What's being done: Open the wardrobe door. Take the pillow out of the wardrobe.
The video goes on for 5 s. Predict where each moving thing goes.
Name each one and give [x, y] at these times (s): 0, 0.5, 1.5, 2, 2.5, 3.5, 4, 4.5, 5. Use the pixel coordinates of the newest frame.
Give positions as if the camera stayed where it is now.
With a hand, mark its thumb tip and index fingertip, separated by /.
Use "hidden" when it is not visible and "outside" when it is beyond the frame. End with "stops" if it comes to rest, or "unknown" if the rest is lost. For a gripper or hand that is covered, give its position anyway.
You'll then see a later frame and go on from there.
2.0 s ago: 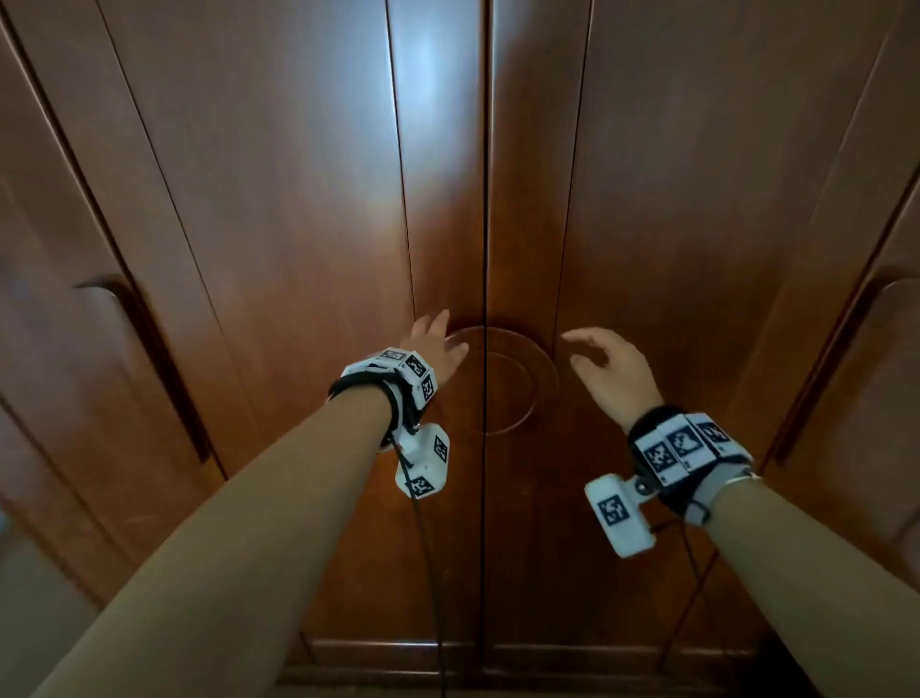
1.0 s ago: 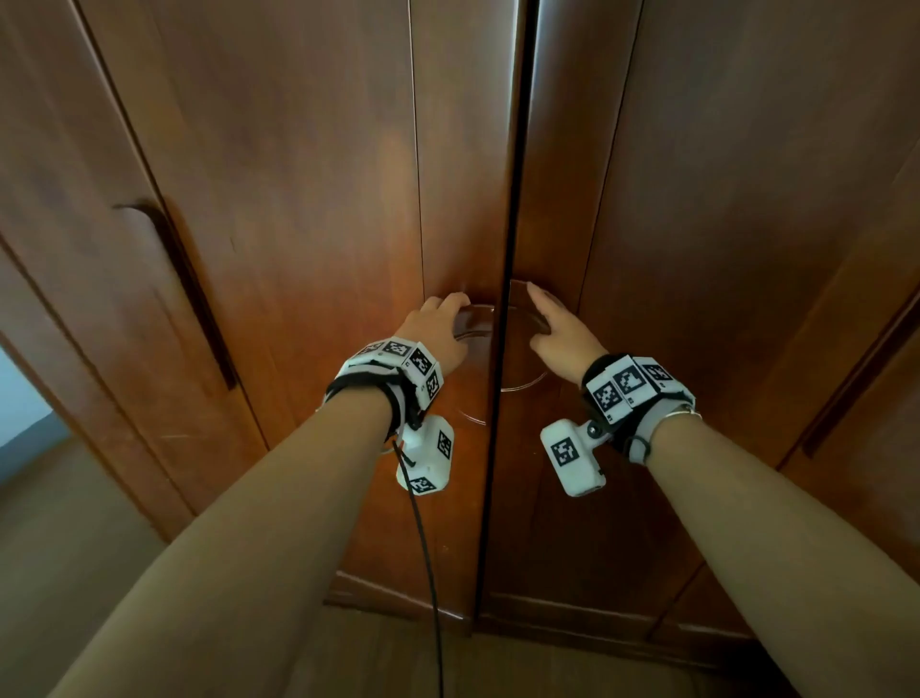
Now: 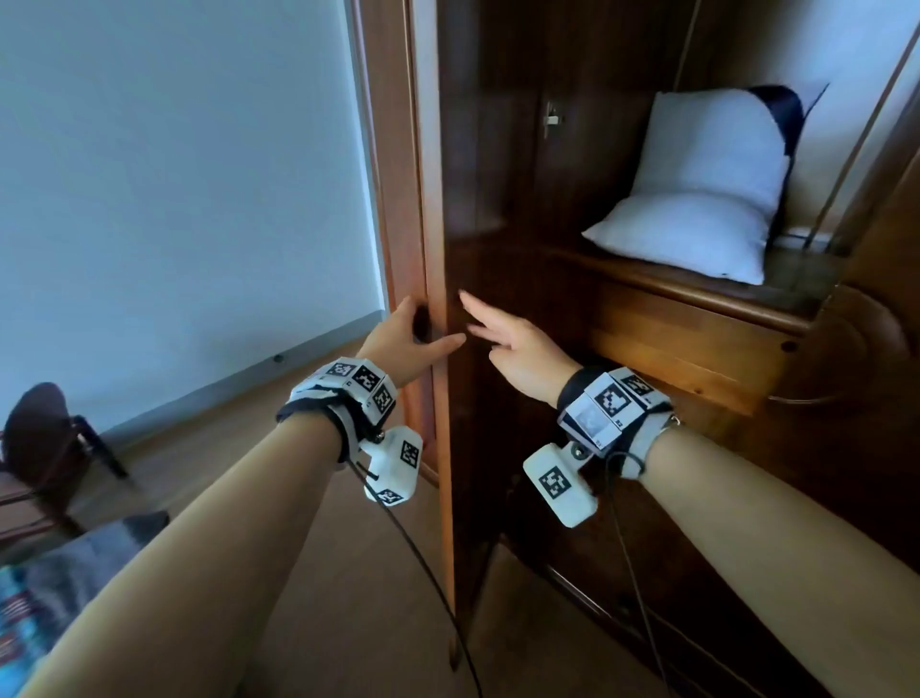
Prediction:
brown wooden wardrobe door: [471, 266] [432, 276] [426, 242] stops
white pillow with navy corner stripe: [704, 187] [704, 187] [704, 187] [704, 187] [698, 189] [652, 245] [615, 275] [598, 308] [698, 429]
left hand: [466, 334]/[431, 310] [364, 293]/[340, 279] [523, 268]/[515, 245] [619, 211]/[610, 204] [653, 200]/[613, 206] [575, 229]/[570, 223] [518, 244]/[513, 238] [483, 259]/[482, 247] [553, 334]/[567, 318]
right hand: [500, 356]/[459, 295] [455, 335]/[421, 319] [645, 293]/[618, 282] [700, 219]/[695, 212] [710, 215]/[724, 231] [646, 263]/[655, 243] [590, 305]/[597, 280] [540, 344]/[549, 316] [559, 456]/[624, 443]

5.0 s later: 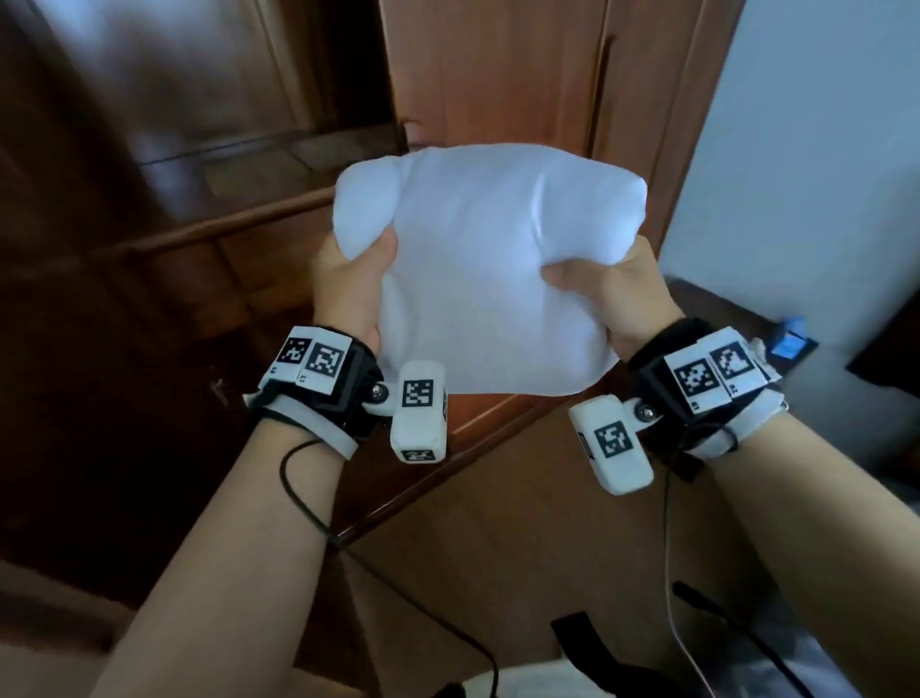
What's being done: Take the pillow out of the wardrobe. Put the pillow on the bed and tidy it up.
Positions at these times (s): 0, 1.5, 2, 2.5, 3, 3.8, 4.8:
white pillow with navy corner stripe: [486, 237] outside outside outside outside outside outside
left hand: [397, 230]/[388, 209] outside outside outside/[900, 501] outside outside outside
right hand: [543, 274]/[542, 237] outside outside outside outside outside outside

